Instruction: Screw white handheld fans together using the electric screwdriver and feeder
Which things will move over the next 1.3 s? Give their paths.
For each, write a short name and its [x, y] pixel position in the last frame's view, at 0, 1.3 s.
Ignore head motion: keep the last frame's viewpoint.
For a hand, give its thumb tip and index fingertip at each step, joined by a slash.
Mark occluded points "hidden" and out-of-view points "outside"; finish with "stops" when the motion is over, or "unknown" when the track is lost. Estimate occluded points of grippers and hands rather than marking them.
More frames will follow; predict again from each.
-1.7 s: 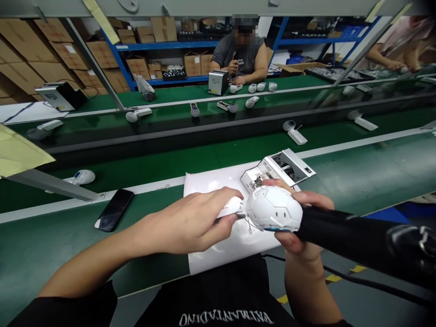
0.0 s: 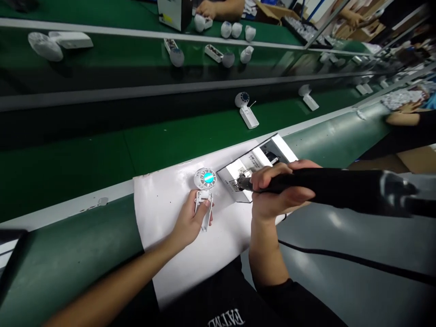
black electric screwdriver: [334, 188] [289, 236]
right hand: [310, 192]/[292, 168] [262, 251]/[249, 206]

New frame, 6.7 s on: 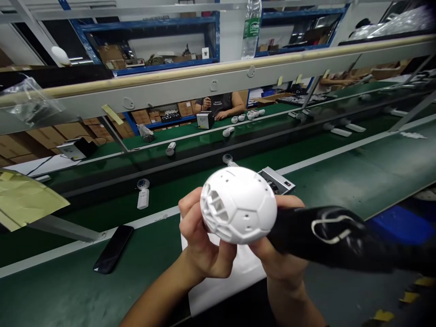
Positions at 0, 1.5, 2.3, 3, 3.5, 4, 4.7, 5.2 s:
black electric screwdriver: hidden [288, 209] [268, 210] [214, 175] [341, 207] [394, 254] [288, 209] [271, 173]
white handheld fan: [235, 209] [200, 211] [222, 235] [222, 233] [225, 239] [240, 226] [213, 221] [226, 220]
left hand: [233, 232]/[207, 204] [199, 211]/[203, 210] [218, 236]/[218, 233] [220, 241]/[216, 234] [247, 202]/[249, 207] [253, 269]/[260, 259] [209, 240]/[209, 241] [232, 253]/[229, 255]

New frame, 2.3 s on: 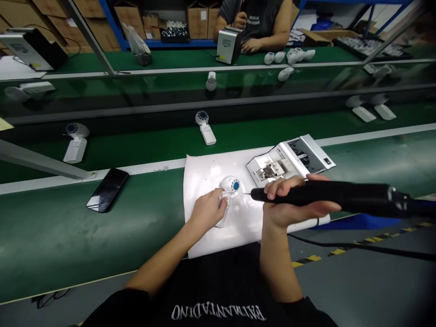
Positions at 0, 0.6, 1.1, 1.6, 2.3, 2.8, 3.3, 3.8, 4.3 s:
black electric screwdriver: [330, 195] [241, 129] outside outside [339, 193] [361, 141] [286, 154] [280, 158] [261, 153]
white handheld fan: [227, 197] [227, 196] [238, 207] [255, 195] [219, 180] [235, 182] [235, 179] [233, 179] [231, 178]
left hand: [224, 198]/[223, 194] [224, 203]/[221, 195] [279, 174]/[275, 178] [259, 236]/[267, 228] [211, 199]/[210, 199] [235, 215]/[231, 216] stops
right hand: [338, 207]/[303, 177] [234, 123]/[239, 121] unknown

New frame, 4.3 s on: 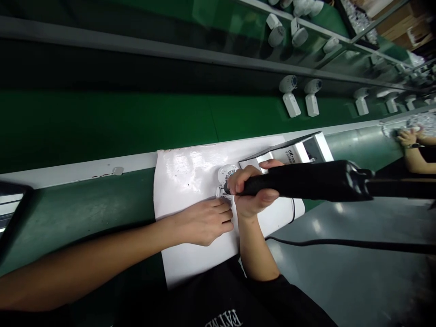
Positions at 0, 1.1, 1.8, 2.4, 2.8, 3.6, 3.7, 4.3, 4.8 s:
black electric screwdriver: [303, 182] [382, 217] [366, 225] [389, 257] [401, 274] [370, 200] [346, 199] [285, 171] [429, 224]
white handheld fan: [224, 185] [227, 189] [226, 185] [158, 103] [79, 94] stops
white handheld fan: [290, 95] [290, 95] [290, 95] [290, 95] [290, 95] [230, 183] [229, 183] [225, 183] [220, 180]
left hand: [223, 227]/[223, 227] [223, 229]/[219, 228] [226, 226]/[222, 224] [144, 136]/[146, 139] [201, 114]/[201, 114] [218, 219]/[216, 221] [218, 218]/[218, 220] [213, 220]/[216, 221] [214, 217]/[214, 219]
right hand: [276, 193]/[263, 169] [409, 241]/[363, 183] [387, 265]/[341, 197] unknown

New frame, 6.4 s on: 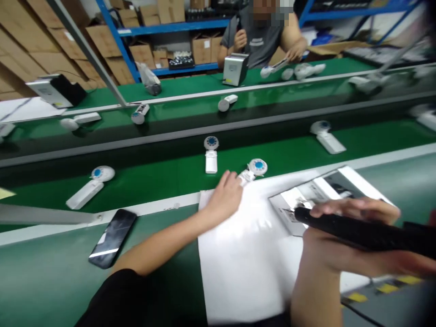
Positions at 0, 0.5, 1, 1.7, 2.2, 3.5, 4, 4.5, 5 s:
black electric screwdriver: [368, 232] [403, 214] [379, 234] [287, 210] [418, 233] [311, 212] [429, 253] [414, 234] [401, 249]
white handheld fan: [249, 173] [148, 187] stops
white handheld fan: [211, 154] [200, 156] [258, 223] [254, 221] [254, 219] [254, 219] [233, 190] [149, 175] [149, 175]
white handheld fan: [327, 137] [327, 137] [327, 137] [327, 137] [327, 137] [327, 137] [327, 137] [327, 137] [258, 206]
left hand: [238, 194]/[239, 190] [198, 175]/[199, 175] [260, 268]/[254, 264] [258, 267]/[254, 265] [260, 265]/[251, 263] [259, 264]/[254, 262] [233, 221]/[230, 215] [224, 176]/[226, 166] [253, 245]/[255, 244]
right hand: [423, 259]/[429, 210] [375, 217]/[367, 201] [396, 254]/[336, 210] [261, 216]/[264, 201] [382, 227]/[380, 209] [294, 215]/[288, 204] [398, 256]/[395, 209] [363, 226]/[357, 206] [423, 275]/[363, 219]

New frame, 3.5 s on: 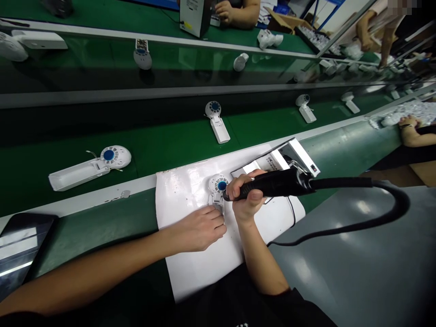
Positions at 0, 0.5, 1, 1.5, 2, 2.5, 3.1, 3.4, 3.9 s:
black electric screwdriver: [271, 184] [362, 212] [353, 197] [347, 213] [281, 188] [260, 190] [345, 180] [335, 183] [343, 199]
white handheld fan: [218, 195] [195, 169] [42, 156] stops
white handheld fan: [217, 121] [217, 121] [217, 121] [221, 183] [222, 198] [220, 197] [215, 193] stops
left hand: [221, 233]/[217, 232] [197, 199]/[193, 194] [185, 153]/[188, 140] [217, 219]/[218, 217] [225, 242]/[220, 236] [226, 241]/[220, 236] [224, 229]/[219, 226] stops
right hand: [257, 190]/[250, 178] [343, 218]/[339, 175] [317, 195]/[310, 175] [358, 232]/[319, 189] [268, 199]/[256, 177] [238, 198]/[239, 182] [315, 175]/[310, 167] [307, 180]/[300, 166] [358, 204]/[334, 176]

